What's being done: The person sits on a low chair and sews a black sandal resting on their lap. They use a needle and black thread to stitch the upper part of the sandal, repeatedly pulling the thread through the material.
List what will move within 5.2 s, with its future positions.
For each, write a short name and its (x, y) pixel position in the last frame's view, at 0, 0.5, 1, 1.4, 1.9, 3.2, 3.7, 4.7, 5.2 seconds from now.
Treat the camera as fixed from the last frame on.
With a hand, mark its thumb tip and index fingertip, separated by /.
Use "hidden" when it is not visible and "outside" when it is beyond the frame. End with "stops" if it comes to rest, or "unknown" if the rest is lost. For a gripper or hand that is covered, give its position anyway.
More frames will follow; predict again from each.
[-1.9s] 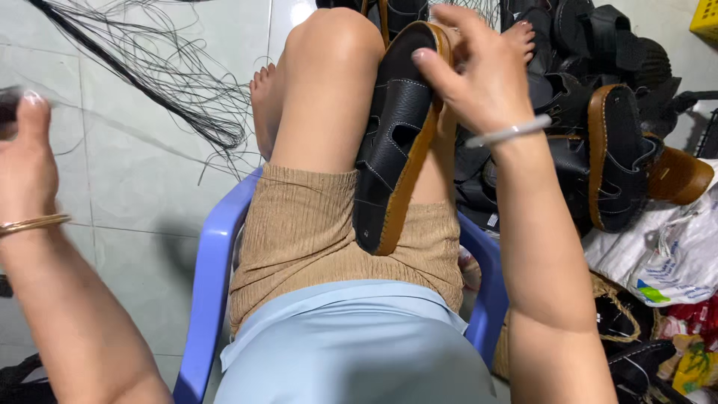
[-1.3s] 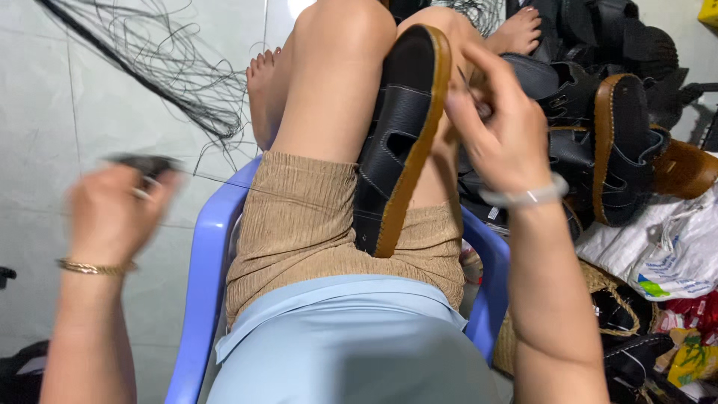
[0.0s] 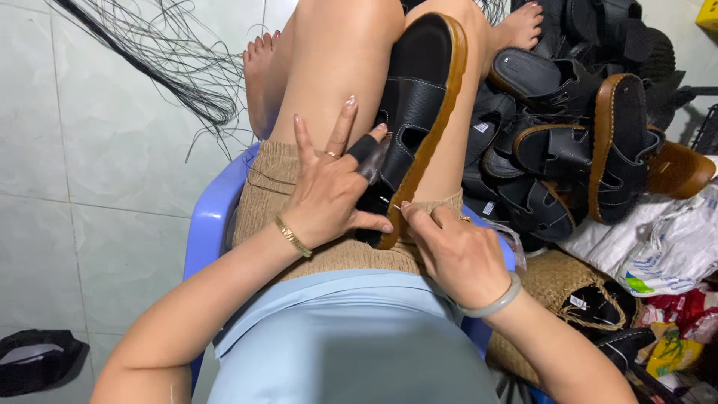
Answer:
stitching awl needle: (401, 209) (407, 211) (417, 214) (424, 217) (433, 219) hidden (570, 194) (448, 222) (451, 223)
black sewing thread: (275, 180) (293, 190) (285, 197) (299, 176) (307, 144) (309, 138) (418, 224) (339, 90) (338, 144)
left hand: (391, 237)/(390, 136) (372, 241)/(376, 232) (394, 243)/(364, 201) (387, 223)/(341, 210) (399, 218)/(361, 208) (409, 255)/(405, 248) (354, 230)/(311, 218) outside/(314, 14) outside/(291, 34)
right hand: (407, 234)/(408, 207) (417, 230)/(407, 193) (452, 252)/(426, 202) (464, 279)/(443, 238) (403, 243)/(419, 228) (421, 240)/(394, 221) (549, 195)/(541, 189) (421, 225)/(433, 223) (430, 209)/(451, 232)

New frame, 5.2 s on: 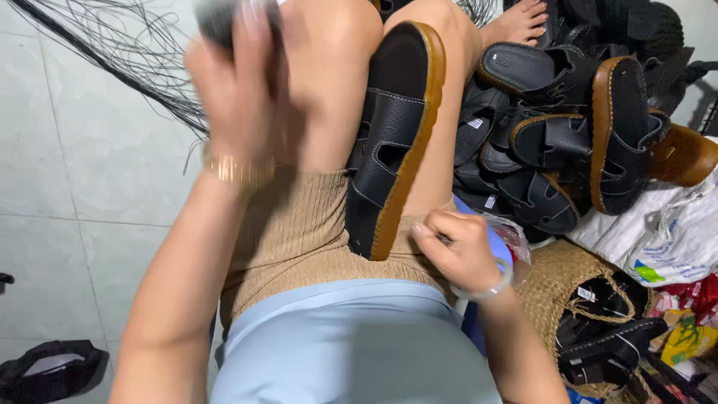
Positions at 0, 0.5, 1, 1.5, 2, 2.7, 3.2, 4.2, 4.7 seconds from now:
stitching awl needle: (440, 237) (397, 220) (395, 221) (390, 219) (397, 224) (425, 237) (445, 246) hidden hidden
black sewing thread: (314, 171) (227, 182) (264, 186) (261, 191) (262, 201) (426, 232) (300, 160) (296, 175) (312, 133)
left hand: (252, 4)/(254, 69) (117, 149)/(123, 150) (383, 255)/(338, 207) (381, 250)/(348, 207) (350, 217)/(352, 212) (377, 222)/(335, 227) (269, 160)/(250, 158) (326, 208)/(357, 203) outside/(254, 6)
right hand: (418, 224)/(440, 246) (432, 252)/(414, 219) (432, 248)/(405, 217) (401, 245)/(395, 227) (407, 243)/(396, 200) (530, 297)/(487, 259) (422, 249)/(428, 240) (429, 231)/(421, 208) (468, 220)/(469, 254)

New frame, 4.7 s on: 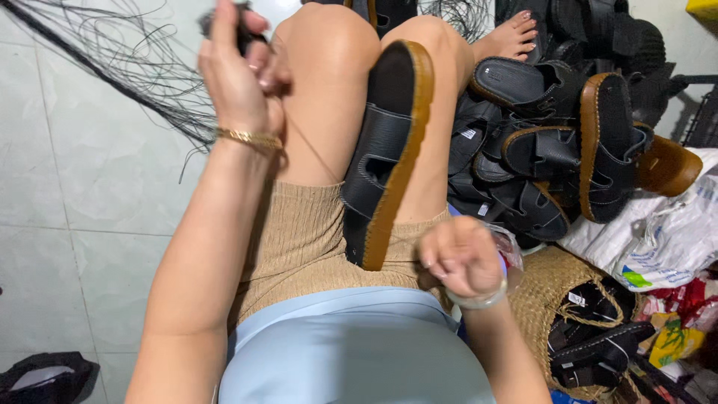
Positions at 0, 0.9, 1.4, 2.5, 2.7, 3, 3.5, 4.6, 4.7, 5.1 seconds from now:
black sandal with tan sole: (388, 154) (388, 154) (403, 157) (396, 165) (398, 161) (401, 157) (404, 155) (397, 159) stops
stitching awl needle: hidden (399, 230) (401, 228) (402, 233) (401, 231) (402, 229) (418, 231) (431, 223) (415, 237) (444, 237)
black sewing thread: (314, 151) (257, 200) (267, 178) (277, 188) (282, 186) (281, 183) (292, 181) (304, 182) (296, 182) (421, 219)
left hand: (225, 0)/(257, 28) (114, 158)/(69, 134) (383, 262)/(366, 196) (358, 225)/(354, 229) (369, 253)/(373, 219) (375, 234)/(374, 199) (383, 232)/(359, 200) (357, 250)/(336, 257) (399, 284)/(376, 285) (344, 255)/(308, 248)
right hand: (465, 235)/(465, 267) (434, 265)/(415, 232) (446, 263)/(411, 227) (411, 251)/(395, 216) (416, 245)/(398, 218) (413, 241)/(402, 217) (468, 262)/(428, 235) (412, 240)/(400, 239) (412, 258)/(388, 240) (577, 199)/(592, 174)

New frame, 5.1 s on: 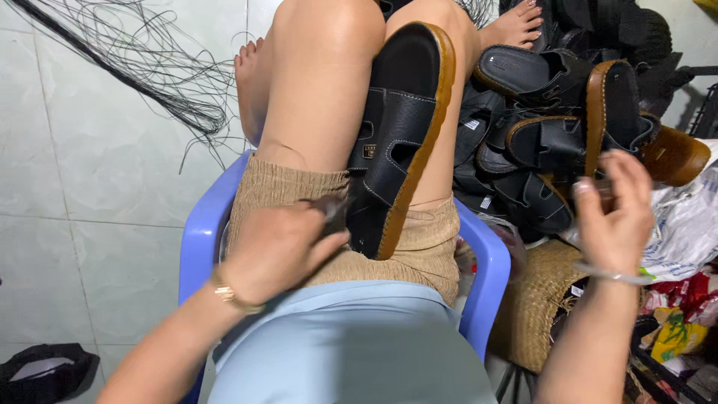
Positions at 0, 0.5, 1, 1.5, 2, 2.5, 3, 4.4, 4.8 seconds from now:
stitching awl needle: (450, 219) (490, 218) (476, 142) (459, 49) (463, 58) (410, 214) (407, 209) (403, 210) (487, 226)
black sewing thread: (426, 203) (318, 141) (315, 146) (273, 145) (296, 181) (279, 211) (276, 213) (277, 199) (435, 208)
left hand: (347, 238)/(311, 232) (207, 61)/(242, 68) (212, 72)/(225, 90) (378, 171)/(389, 127) (313, 222)/(305, 205) (364, 243)/(366, 202) (382, 246)/(387, 213) (361, 217)/(368, 209) (393, 228)/(376, 166)
right hand: (585, 184)/(601, 157) (461, 216)/(459, 221) (533, 169)/(528, 180) (444, 67)/(444, 33) (440, 71)/(449, 29) (439, 253)/(425, 216) (443, 252)/(417, 212) (425, 238)/(404, 217) (510, 274)/(488, 229)

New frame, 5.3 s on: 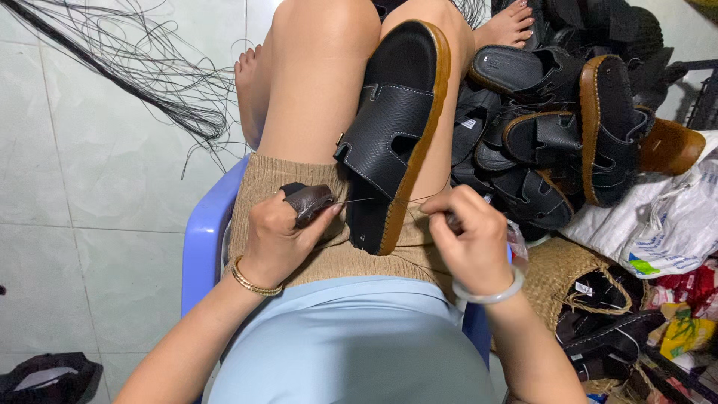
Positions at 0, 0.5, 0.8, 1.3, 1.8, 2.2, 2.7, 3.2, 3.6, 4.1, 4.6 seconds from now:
stitching awl needle: (452, 218) (465, 214) (473, 212) (488, 209) (404, 201) (405, 200) (404, 194) (400, 196) (410, 199) stops
black sewing thread: (359, 200) (307, 182) (317, 175) (301, 134) (295, 137) (295, 137) (295, 137) (292, 140) (325, 201) (357, 198) (365, 202)
left hand: (335, 207)/(329, 196) (228, 158)/(230, 152) (222, 108)/(240, 124) (226, 23)/(228, 55) (372, 255)/(373, 208) (374, 254)/(375, 204) (379, 249)/(387, 203) (368, 237)/(358, 234) (384, 271)/(379, 256) (352, 203)/(344, 207) (339, 203)/(334, 215)
right hand: (439, 214)/(426, 215) outside (437, 225)/(434, 194) (457, 213)/(460, 239) (439, 231)/(420, 208) (439, 231)/(418, 203) (448, 233)/(413, 193) (415, 219)/(406, 201) (422, 217)/(412, 183) stops

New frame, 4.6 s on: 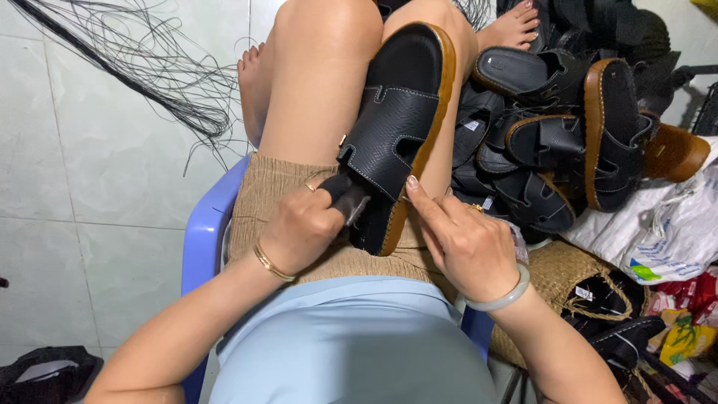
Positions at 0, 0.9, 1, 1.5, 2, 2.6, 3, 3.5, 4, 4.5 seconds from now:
stitching awl needle: (407, 201) (407, 196) (408, 198) (406, 195) (490, 204) (433, 198) (539, 208) (495, 211) (447, 213) (437, 212)
black sewing thread: (365, 204) (370, 205) (370, 207) (368, 205) (436, 202) (339, 188) (345, 194) (429, 206) (412, 204) (398, 206)
left hand: (338, 204)/(333, 217) (377, 204)/(375, 196) (384, 212)/(383, 195) (378, 214)/(379, 194) (366, 204)/(343, 213) (308, 199)/(286, 215) (241, 196)/(222, 202) (329, 220)/(308, 227) (372, 237)/(368, 252) (367, 237)/(348, 253)
right hand: (426, 219)/(410, 191) (424, 216)/(407, 189) (423, 216)/(411, 190) (423, 209)/(408, 187) (512, 237)/(505, 207) (423, 211)/(415, 206) (526, 212)/(530, 208) (495, 214)/(493, 210) (427, 216)/(429, 216) (413, 206)/(418, 213)

